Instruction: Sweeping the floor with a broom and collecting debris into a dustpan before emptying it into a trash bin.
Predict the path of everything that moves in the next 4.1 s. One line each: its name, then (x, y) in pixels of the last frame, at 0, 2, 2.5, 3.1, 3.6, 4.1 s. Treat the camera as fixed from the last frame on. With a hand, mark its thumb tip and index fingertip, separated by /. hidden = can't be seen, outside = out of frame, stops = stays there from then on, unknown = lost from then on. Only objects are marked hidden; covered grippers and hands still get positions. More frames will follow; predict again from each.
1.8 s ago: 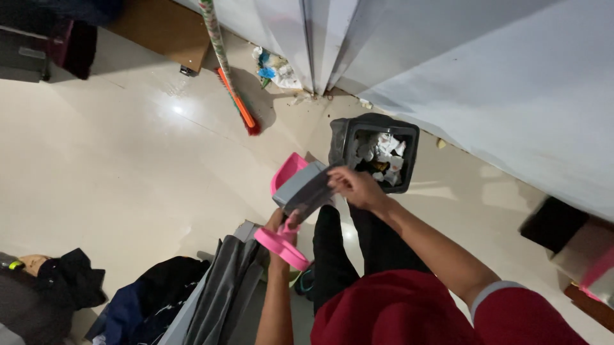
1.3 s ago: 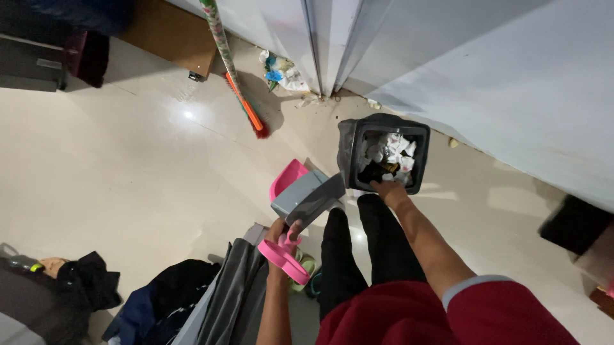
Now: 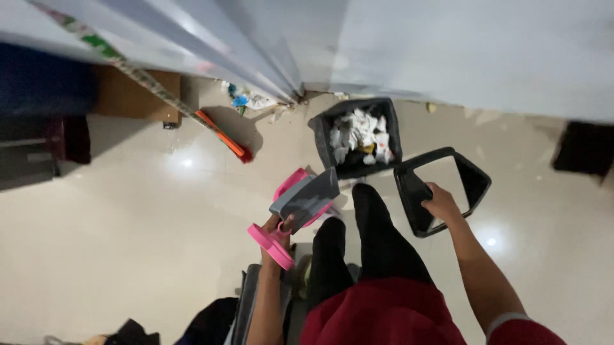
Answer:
pink long-handled dustpan: (292, 184) hidden hidden (332, 201) (330, 204) (336, 209)
gray swing lid flap: (307, 198) hidden hidden (277, 193) (275, 190) (295, 179)
black bin lid frame: (442, 191) (468, 178) (474, 178) stops
right hand: (422, 202)/(426, 182) (451, 188)/(455, 182) (418, 148)/(418, 145) (366, 132)/(364, 129) (358, 133)/(348, 123) (356, 199)/(349, 161)

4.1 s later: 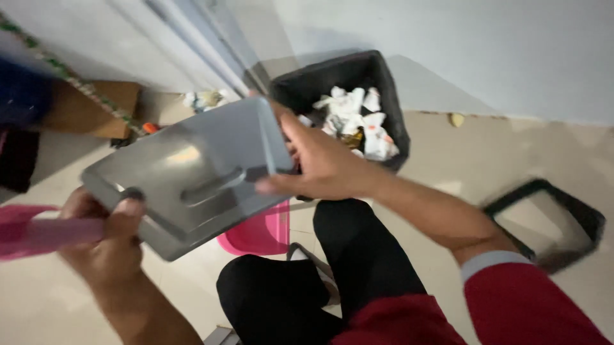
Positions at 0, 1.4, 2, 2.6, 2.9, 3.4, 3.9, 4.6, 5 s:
pink long-handled dustpan: (257, 233) (182, 215) outside outside outside outside outside outside outside
orange broom with green floral handle: (96, 94) (96, 94) (96, 94) (4, 122) outside outside outside (43, 93) (5, 90)
gray swing lid flap: (192, 175) (421, 199) (421, 199) (421, 199) (421, 199) (421, 199) (421, 199) hidden hidden
left hand: (129, 205)/(117, 193) outside outside outside outside outside outside outside outside
right hand: (270, 185)/(258, 98) (486, 141)/(494, 133) outside outside outside outside outside outside/(28, 67) outside

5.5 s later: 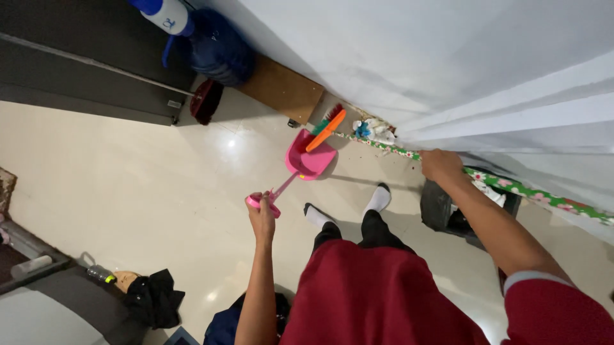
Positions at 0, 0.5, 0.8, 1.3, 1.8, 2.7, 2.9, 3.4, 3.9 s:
orange broom with green floral handle: (328, 131) (324, 128) (324, 114) (324, 134) (327, 119) (322, 117) (329, 119) (348, 130) (339, 136)
left hand: (264, 195)/(261, 192) (259, 201)/(257, 201) (255, 208)/(253, 206) (259, 205)/(258, 203) (259, 211)/(256, 208) (266, 193)/(265, 194) (266, 194)/(264, 195) (281, 187)/(279, 187) (291, 150)/(286, 148)
right hand: (426, 160)/(421, 156) (417, 147)/(416, 144) (410, 137)/(411, 135) (414, 141)/(412, 142) (407, 160)/(409, 159) (398, 141)/(398, 137) (410, 156)/(411, 155) (449, 217)/(452, 213) (418, 227)/(419, 223)

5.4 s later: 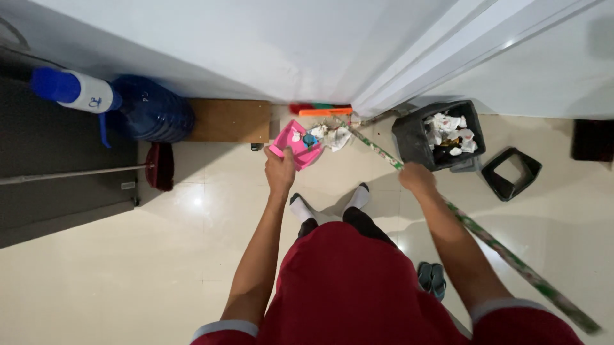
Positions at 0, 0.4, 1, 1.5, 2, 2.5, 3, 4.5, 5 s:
pink long-handled dustpan: (296, 148) (297, 153) (300, 151) (307, 148) (307, 152) (311, 148) (317, 148) (350, 144) (351, 148)
orange broom with green floral handle: (327, 113) (318, 125) (305, 121) (318, 112) (336, 127) (380, 151) (412, 145) (422, 135) (400, 144)
left hand: (288, 147)/(277, 148) (283, 147)/(271, 146) (281, 146)/(273, 149) (282, 148)/(273, 149) (288, 148)/(281, 149) (291, 143)/(284, 146) (289, 145)/(282, 145) (320, 147)/(314, 147) (319, 148)/(312, 149)
right hand: (404, 172)/(407, 173) (407, 158)/(409, 160) (397, 165)/(398, 166) (396, 159)/(395, 160) (428, 201)/(429, 202) (436, 259)/(439, 260) (434, 240)/(433, 247) (447, 230)/(450, 232) (431, 237)/(433, 236)

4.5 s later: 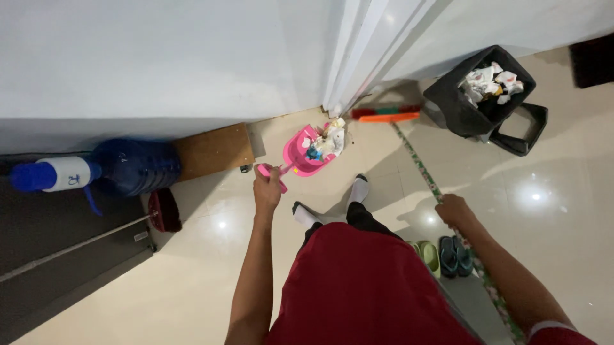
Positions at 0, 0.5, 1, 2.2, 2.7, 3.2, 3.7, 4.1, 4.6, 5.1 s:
pink long-handled dustpan: (304, 155) (307, 159) (303, 163) (279, 171) (279, 174) (278, 176) (269, 181) (268, 180) (263, 186) (244, 204)
orange broom with green floral handle: (390, 118) (371, 133) (367, 131) (340, 141) (355, 154) (300, 151) (298, 157) (289, 127) (277, 153) (253, 130)
left hand: (274, 167)/(270, 168) (274, 169)/(270, 170) (273, 172)/(269, 174) (250, 189)/(246, 189) (263, 184)/(257, 184) (254, 188)/(250, 188) (244, 201)/(241, 204) (232, 209)/(231, 212) (232, 217)/(232, 219) (208, 263)/(210, 262)
right hand: (440, 207)/(443, 209) (425, 218)/(428, 217) (403, 207)/(408, 212) (415, 233)/(417, 233) (389, 223)/(392, 228) (382, 240)/(384, 242) (361, 226)/(366, 231) (359, 201)/(364, 205) (370, 223)/(372, 221) (325, 190)/(330, 194)

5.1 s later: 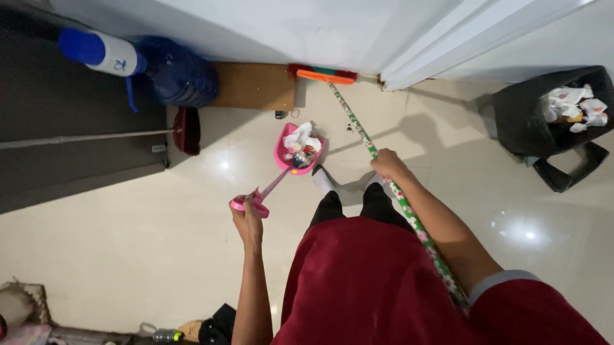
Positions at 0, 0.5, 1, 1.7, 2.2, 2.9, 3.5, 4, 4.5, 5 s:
pink long-handled dustpan: (298, 151) (290, 154) (290, 150) (309, 138) (305, 142) (293, 161) (283, 158) (273, 160) (267, 161) (261, 168)
orange broom with green floral handle: (326, 78) (328, 98) (355, 116) (361, 138) (328, 114) (309, 140) (376, 131) (290, 148) (309, 121) (306, 127)
left hand: (248, 198)/(249, 198) (240, 192)/(240, 191) (248, 187)/(247, 185) (285, 144)/(278, 142) (265, 156)/(263, 154) (244, 181)/(243, 179) (227, 186)/(227, 181) (227, 188)/(226, 181) (205, 208)/(207, 204) (215, 211)/(218, 208)
right hand: (378, 164)/(380, 170) (373, 182)/(376, 185) (431, 215)/(429, 207) (390, 221)/(390, 222) (403, 236)/(401, 213) (385, 226)/(381, 220) (415, 218)/(417, 219) (358, 224)/(362, 225) (381, 209)/(378, 199) (373, 204)/(370, 194)

